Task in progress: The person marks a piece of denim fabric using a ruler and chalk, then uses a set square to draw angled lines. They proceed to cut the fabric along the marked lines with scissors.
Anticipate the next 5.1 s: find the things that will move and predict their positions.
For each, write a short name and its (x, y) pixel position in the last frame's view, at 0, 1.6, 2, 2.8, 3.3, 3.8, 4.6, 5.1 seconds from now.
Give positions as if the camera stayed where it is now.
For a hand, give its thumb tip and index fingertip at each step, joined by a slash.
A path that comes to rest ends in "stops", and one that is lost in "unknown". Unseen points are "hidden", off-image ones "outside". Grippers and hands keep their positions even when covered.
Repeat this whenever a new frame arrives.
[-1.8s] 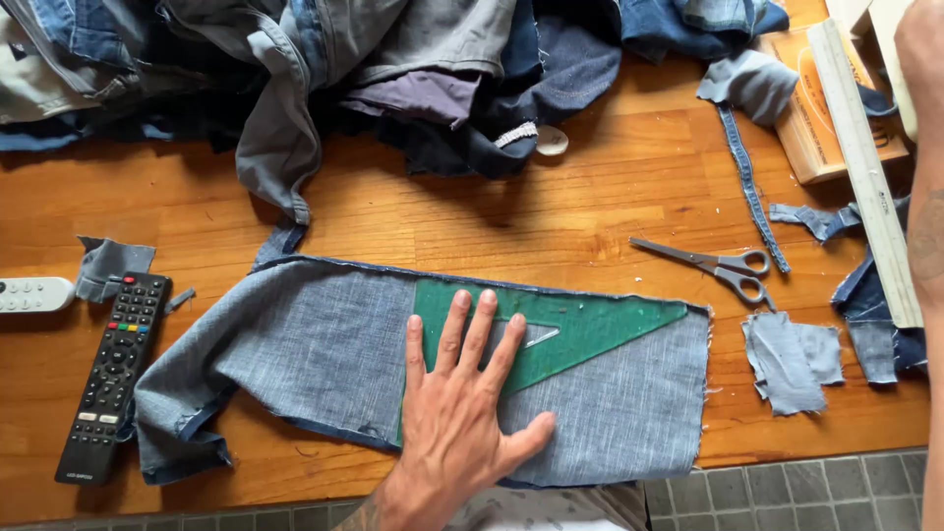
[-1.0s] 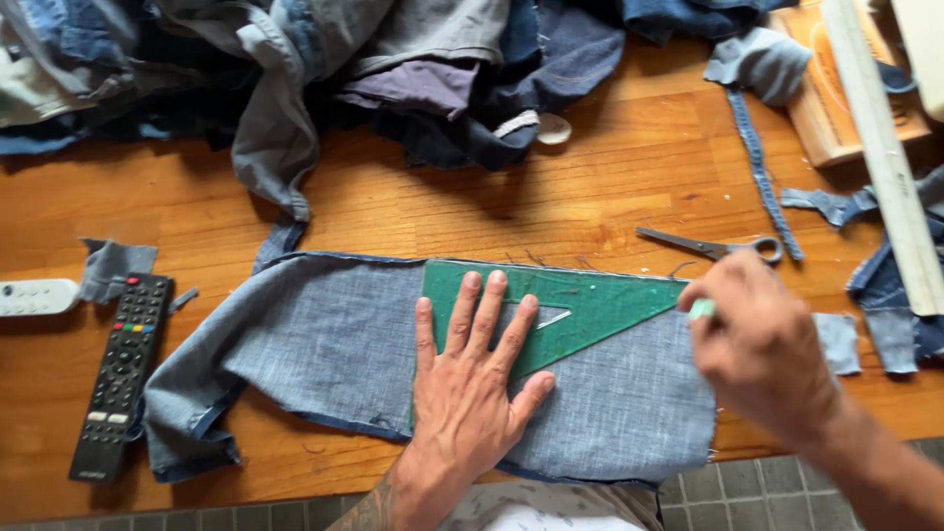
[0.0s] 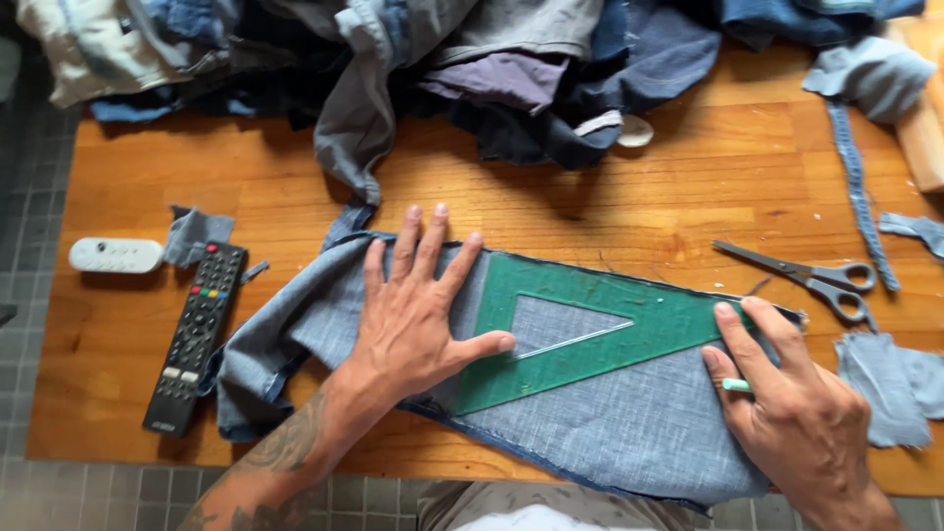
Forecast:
large denim panel: (465, 361) (510, 362) (502, 373) stops
green set square: (572, 324) (608, 184) stops
white triangular scale ruler: hidden (926, 210) (602, 316) (594, 314) (638, 310) (658, 301) (648, 293) (633, 273)
mint green chalk pen: (736, 385) hidden (745, 381) (767, 403) (841, 382) (859, 381) (865, 381) (865, 387)
left hand: (512, 345)/(478, 233) (594, 381)/(595, 291) (612, 433)/(618, 359) (563, 396)/(555, 342) (476, 301)/(479, 294) (485, 305)/(489, 293) (483, 300)/(484, 286) (486, 291)/(482, 274)
right hand: (713, 350)/(721, 309) outside (716, 345)/(708, 329) (803, 397)/(721, 337) (796, 349)/(798, 316) (813, 337)/(820, 318) (820, 327)/(819, 316) unknown

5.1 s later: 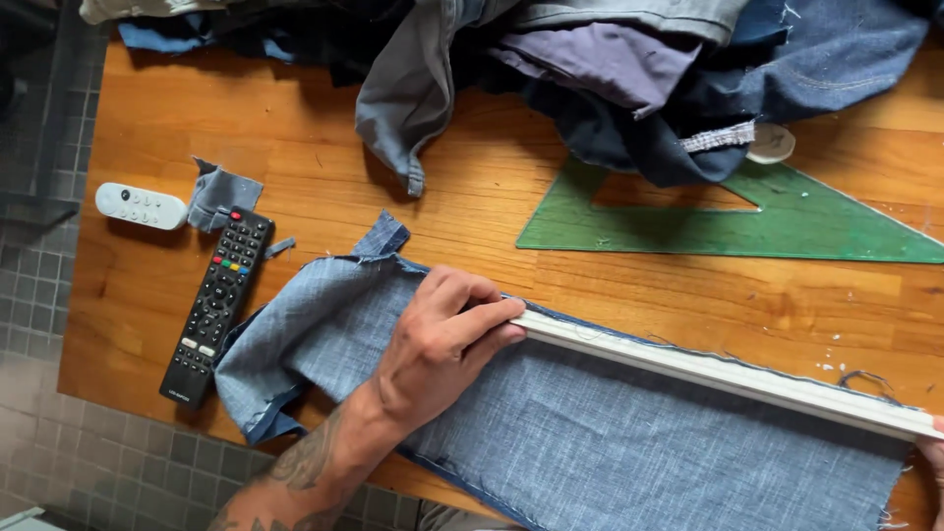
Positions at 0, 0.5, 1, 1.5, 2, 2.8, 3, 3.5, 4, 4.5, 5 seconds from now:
white triangular scale ruler: (715, 373) (715, 374) (688, 399) (709, 403) (716, 407) (709, 413) (705, 408) (719, 413) (698, 407) stops
left hand: (521, 329)/(519, 307) (517, 321)/(525, 295) (506, 349)/(512, 343) (523, 355)/(526, 349) (523, 353)/(527, 348) (513, 354)/(518, 348) (510, 352)/(514, 349) (696, 530)/(690, 442) outside/(719, 421) outside/(720, 419) outside/(722, 421)

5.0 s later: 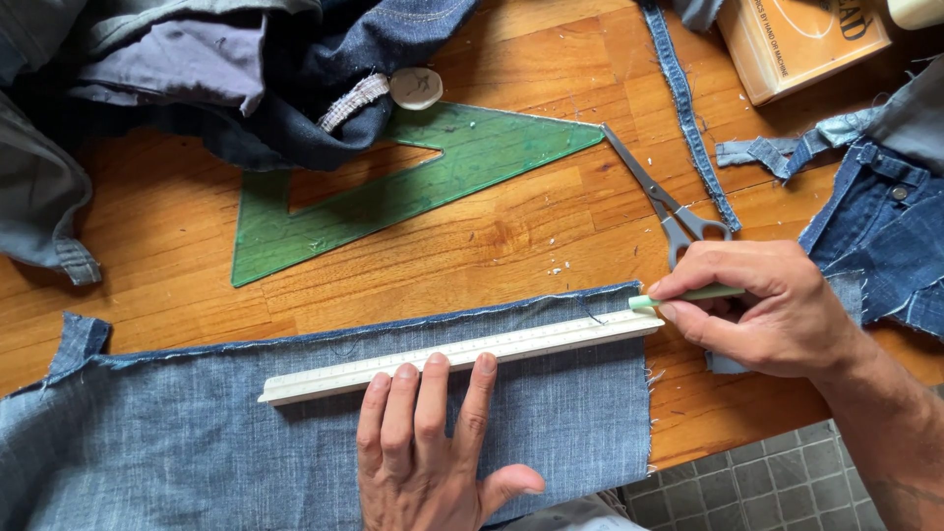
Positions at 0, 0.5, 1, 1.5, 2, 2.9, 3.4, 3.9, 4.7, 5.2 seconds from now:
white triangular scale ruler: (462, 355) (461, 355) (455, 359) (453, 357) (455, 353) (451, 348) (453, 348) (454, 348) (452, 348) (448, 341)
mint green chalk pen: (686, 295) (732, 264) (612, 315) (602, 288) (608, 281) (565, 303) (561, 319) (560, 314) (594, 282) (472, 319)
right hand: (661, 308)/(656, 299) (706, 289)/(709, 261) (596, 337)/(577, 326) (590, 310)/(570, 289) (594, 295)/(579, 276) (555, 322)/(541, 312) (554, 333)/(536, 322) (556, 330)/(534, 316) (581, 299)/(566, 280) (460, 334)/(453, 323)

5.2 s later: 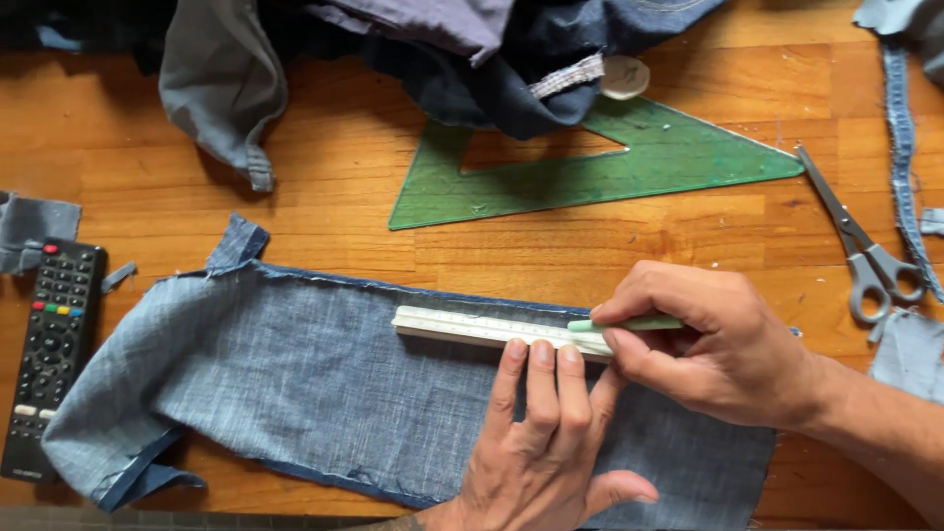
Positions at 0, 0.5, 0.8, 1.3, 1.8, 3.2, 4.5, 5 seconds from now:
white triangular scale ruler: (583, 339) (579, 345) (580, 345) (585, 347) (568, 341) (523, 327) (576, 357) (533, 340)
mint green chalk pen: (627, 324) (609, 331) (608, 323) (665, 299) (584, 328) (516, 314) (450, 299) (465, 294)
left hand: (663, 502)/(614, 362) (652, 505)/(608, 362) (652, 504)/(612, 362) (662, 500)/(621, 363) (655, 500)/(599, 365) (622, 471)/(617, 388) (379, 320)/(378, 321) (381, 319)/(379, 322)
right hand: (611, 336)/(603, 324) (596, 352)/(586, 327) (598, 340)/(589, 319) (647, 309)/(637, 297) (569, 346)/(562, 327) (502, 327)/(495, 315) (442, 313)/(442, 302) (457, 302)/(454, 291)

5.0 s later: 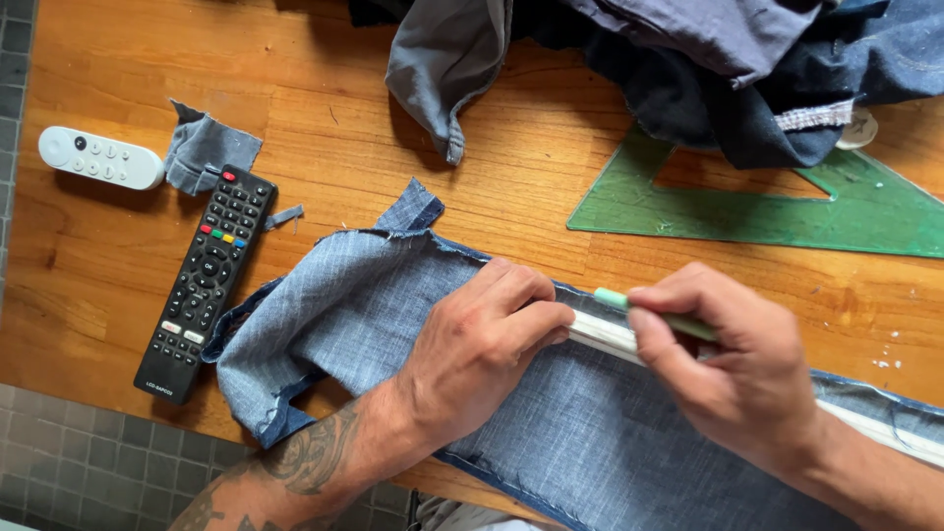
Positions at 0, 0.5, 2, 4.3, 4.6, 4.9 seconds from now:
large denim panel: (553, 413) (553, 413) (553, 413) (588, 417) (580, 439) (583, 470)
green set square: (763, 207) (763, 207) (777, 242) hidden (679, 421) (659, 396)
white triangular scale ruler: (737, 376) (781, 140) (693, 83) stops
mint green chalk pen: (652, 313) hidden (908, 275) hidden outside (834, 502)
left hand: (570, 320)/(562, 322) (462, 175)/(464, 167) (690, 387)/(751, 316) (600, 347)/(635, 226) (518, 326)/(497, 246) (508, 378)/(456, 241)

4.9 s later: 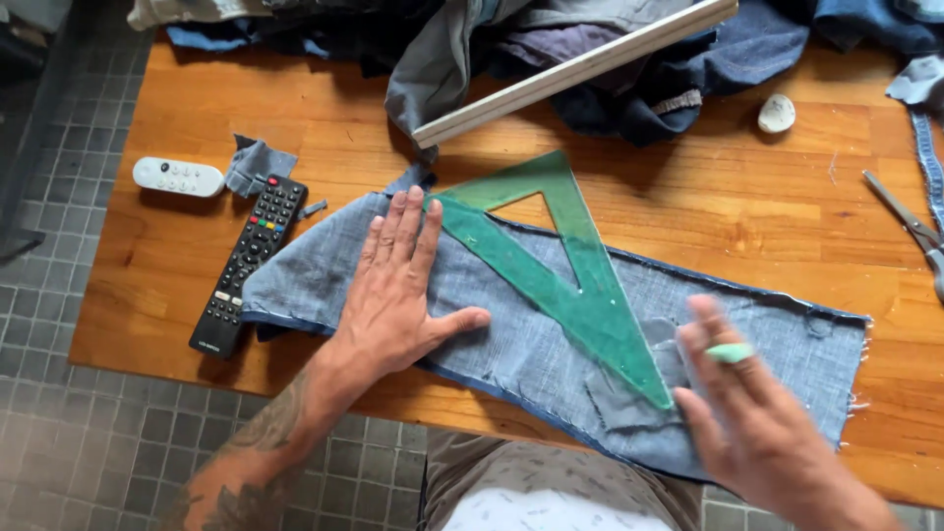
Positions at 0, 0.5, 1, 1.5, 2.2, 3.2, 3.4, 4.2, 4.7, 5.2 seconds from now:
large denim panel: (531, 332) (591, 308) stops
green set square: (561, 265) (561, 265) (574, 255) (520, 330) (532, 307) (526, 303) (527, 301) (529, 299) (531, 315) (599, 321)
mint green chalk pen: (727, 353) (745, 270) (873, 96) (696, 242) (595, 376) (610, 401) (608, 408) (612, 339) (625, 195) (705, 181)
light blue denim scrap: (642, 381) (642, 381) (826, 143) (859, 116) stops
left hand: (485, 318)/(436, 203) (520, 308)/(507, 242) (514, 253)/(516, 251) (472, 321)/(468, 330) (550, 364)/(573, 250) (548, 366)/(571, 251) (548, 366)/(571, 250) (548, 369)/(573, 250) (557, 383)/(580, 264) (624, 380)/(641, 260)
right hand: (702, 394)/(679, 338) (745, 318)/(722, 284) (856, 167)/(836, 138) (687, 287)/(675, 258) (596, 404)/(591, 385) (629, 427)/(612, 380) (624, 430)/(608, 388) (627, 356)/(613, 328) (635, 205)/(627, 204) (710, 181)/(698, 183)

